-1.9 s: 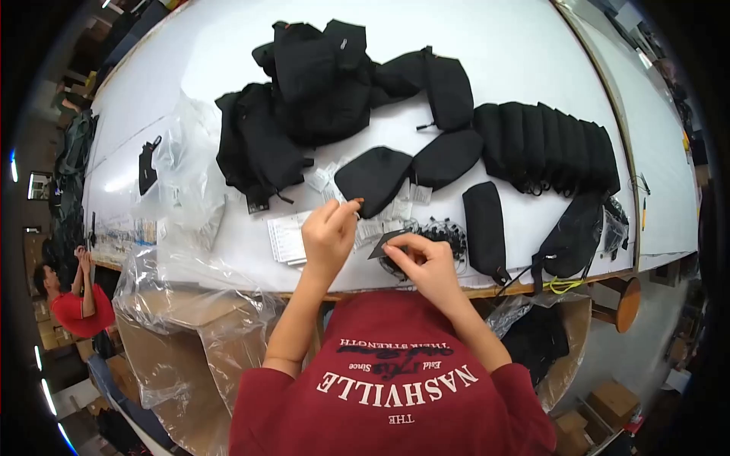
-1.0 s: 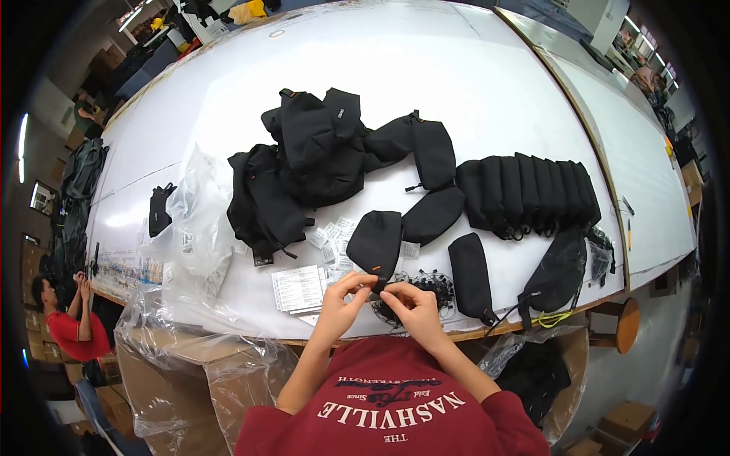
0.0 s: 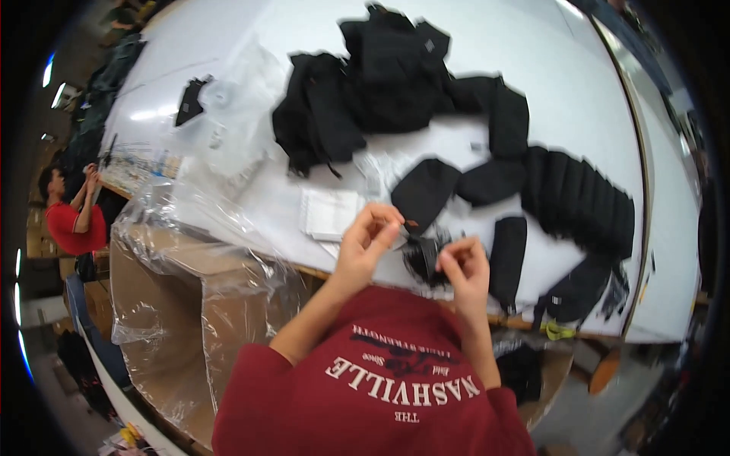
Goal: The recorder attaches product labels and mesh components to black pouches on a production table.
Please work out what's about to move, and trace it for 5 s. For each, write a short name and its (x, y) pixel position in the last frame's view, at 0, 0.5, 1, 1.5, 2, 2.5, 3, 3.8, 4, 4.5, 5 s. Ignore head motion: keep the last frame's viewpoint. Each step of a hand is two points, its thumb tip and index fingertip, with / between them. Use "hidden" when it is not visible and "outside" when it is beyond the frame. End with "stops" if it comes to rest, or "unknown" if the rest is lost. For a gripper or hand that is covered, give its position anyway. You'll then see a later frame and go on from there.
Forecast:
black zipper pouch: (423, 194) (423, 194) (423, 194) (423, 194) (423, 194) (423, 212) (430, 232) (425, 271) (424, 268) (415, 267) (410, 294)
black hang tag: (427, 256) (440, 261) (440, 249) (441, 249) (453, 257) hidden hidden hidden hidden hidden hidden
left hand: (397, 226)/(396, 223) (433, 269)/(431, 266) (432, 266)/(427, 269) (437, 269)/(430, 261) (426, 270)/(424, 263) (427, 291)/(426, 288) (405, 239)/(438, 231) (400, 271)/(414, 267) (387, 282)/(401, 278) (383, 272)/(401, 264) (379, 318)/(390, 308)
right hand: (443, 254)/(447, 251) (452, 267)/(453, 258) (440, 267)/(449, 253) (441, 268)/(454, 255) (441, 265)/(443, 252) (438, 252)/(426, 259) (452, 267)/(457, 263) (455, 285)/(460, 280) (466, 271)/(469, 267) (445, 286)/(448, 280) (441, 271)/(440, 263)

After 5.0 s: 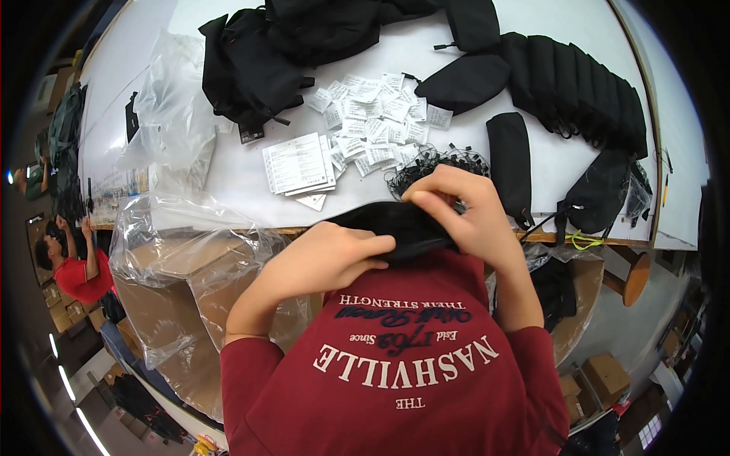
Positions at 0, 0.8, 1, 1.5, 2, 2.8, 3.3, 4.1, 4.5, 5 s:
black zipper pouch: (394, 230) (369, 268) (373, 263) (373, 263) (373, 236) (392, 230) (395, 166) (389, 159) (411, 190) (398, 188)
black hang tag: hidden (512, 198) (523, 154) (411, 128) (408, 143) hidden hidden hidden hidden hidden
small white sachet: hidden hidden hidden hidden hidden (344, 123) (399, 175) hidden hidden hidden
left hand: (371, 265)/(380, 250) (352, 291)/(353, 272) (360, 286)/(360, 268) (360, 288)/(362, 268) (362, 261)/(349, 242) (355, 128)/(341, 124) (378, 175)/(366, 142) (391, 170)/(385, 138) (415, 188)/(416, 154) (399, 170)/(402, 146)
right hand: (425, 193)/(422, 184) (518, 210)/(515, 201) (534, 149)/(521, 148) (424, 119)/(413, 143) (420, 135)/(422, 149) (428, 259)/(435, 245) (432, 208)/(434, 194) (425, 167)/(433, 135) (447, 116)/(450, 99) (438, 157)/(443, 151)

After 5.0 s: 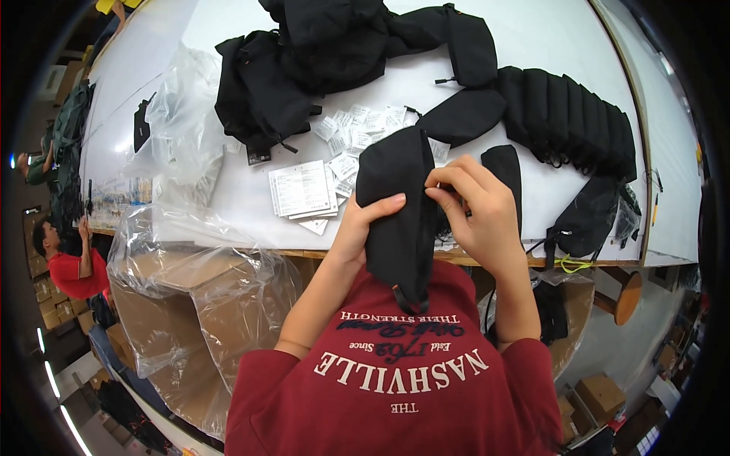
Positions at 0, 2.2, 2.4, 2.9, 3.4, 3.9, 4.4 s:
black zipper pouch: (398, 214) (401, 233) (403, 263) (401, 274) (511, 186) (519, 188) (511, 186)
left hand: (400, 198)/(403, 175) (325, 235)/(329, 222) (346, 281)/(349, 262) (363, 263)/(351, 266) (309, 195)/(298, 180) (298, 193)/(266, 176) (293, 188)/(268, 179)
right hand: (437, 187)/(442, 182) (478, 243)/(461, 234) (466, 286)/(456, 263) (453, 259)/(459, 260) (544, 228)/(546, 232) (524, 225)/(531, 223) (507, 212)/(516, 206)

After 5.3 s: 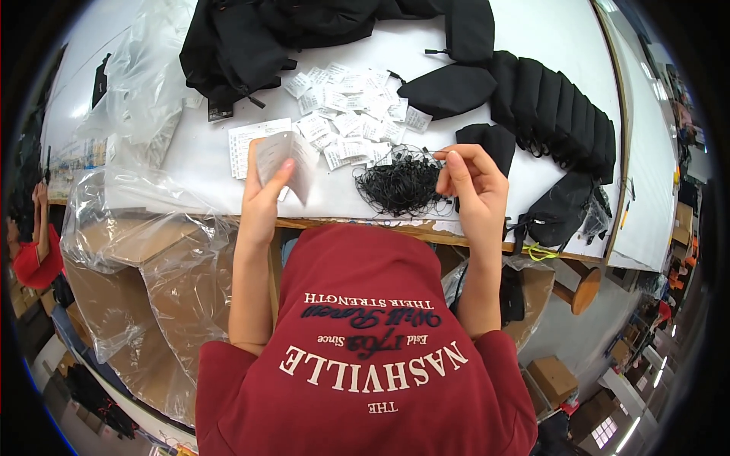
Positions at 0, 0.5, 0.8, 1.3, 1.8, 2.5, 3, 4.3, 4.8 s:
black zipper pouch: (249, 51) (249, 51) (249, 51) (249, 51) (249, 51) (249, 51) (249, 51) (265, 76) (360, 119)
black hang tag: (283, 162) (352, 170) (321, 167) (364, 181) (366, 190) (366, 203) (364, 229) (385, 171) (393, 169)
black tag string: (431, 154) (397, 197) (402, 202) (376, 199) (399, 178) (399, 187) (380, 202) (392, 166) (386, 174)
left hand: (291, 160)/(279, 136) (377, 184)/(381, 163) (352, 178)/(353, 156) (372, 187)/(375, 161) (382, 191)/(370, 186) (376, 204)/(378, 196) (369, 203)/(372, 195) (321, 116)/(308, 115) (364, 185)/(368, 173)
right hand: (450, 158)/(438, 161) (417, 187)/(413, 191) (419, 197)/(416, 187) (381, 205)/(386, 198) (402, 190)/(411, 182) (401, 191)/(408, 187) (386, 207)/(391, 200) (395, 182)/(390, 184) (384, 190)/(382, 181)

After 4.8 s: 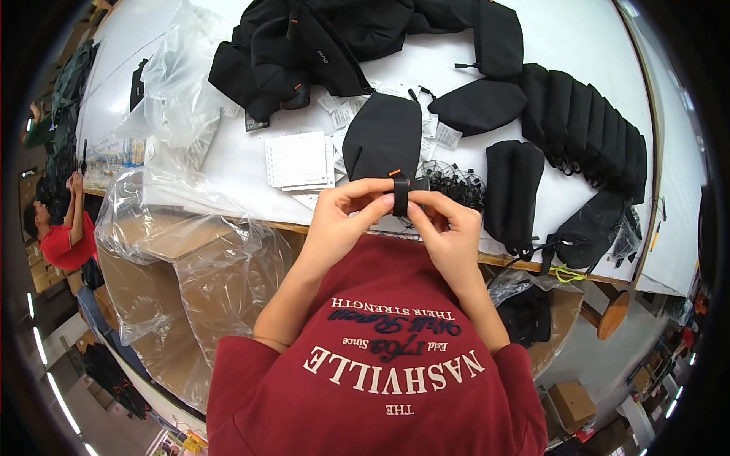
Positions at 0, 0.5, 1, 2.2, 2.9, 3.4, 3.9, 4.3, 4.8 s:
black zipper pouch: (382, 139) (379, 152) (379, 152) (379, 152) (374, 191) (398, 222) (389, 226) (389, 226) (381, 215)
black hang tag: (419, 186) (414, 204) (410, 215) (424, 206) hidden hidden hidden hidden hidden
black tag string: (411, 191) (403, 201) (402, 217) (419, 236) hidden hidden hidden hidden hidden
left hand: (390, 201)/(394, 189) (366, 191)/(365, 188) (361, 199)/(361, 192) (407, 247)/(403, 242) (419, 290)/(422, 287) (359, 224)/(376, 216) (359, 231)/(378, 227) (356, 236)/(373, 232) (353, 229)/(370, 227)
right hand: (410, 206)/(407, 197) (430, 205)/(433, 193) (447, 217)/(446, 206) (432, 224)/(438, 215) (399, 207)/(398, 215) (425, 239)/(436, 238) (422, 252)/(434, 250) (432, 237)/(443, 238) (412, 246)/(423, 247)

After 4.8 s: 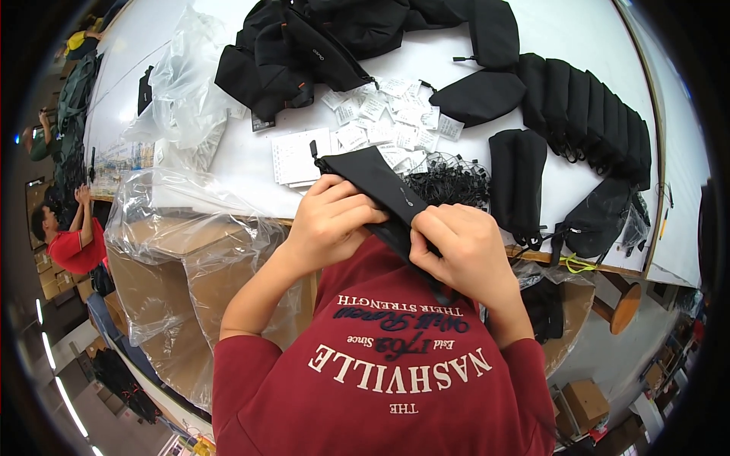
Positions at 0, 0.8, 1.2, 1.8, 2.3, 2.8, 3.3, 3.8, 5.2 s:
black zipper pouch: (386, 202) (399, 237) (375, 251) (375, 249) (384, 268) (393, 266) (387, 250) (414, 197) (422, 198)
black hang tag: hidden hidden (445, 247) (533, 214) (461, 134) (404, 190) hidden hidden hidden
left hand: (359, 221)/(376, 217) (381, 278)/(389, 262) (352, 258)/(350, 255) (357, 248)/(346, 246) (373, 278)/(363, 267) (380, 266)/(371, 250) (377, 161)/(370, 154) (387, 136)/(382, 127) (424, 201)/(430, 173)
right hand: (418, 235)/(429, 234) (410, 201)/(415, 204) (436, 266)/(432, 238) (586, 222)/(534, 198) (481, 128)/(461, 145) (417, 184)/(437, 203) (410, 277)/(424, 260) (443, 230)/(450, 220) (479, 155)/(486, 148)

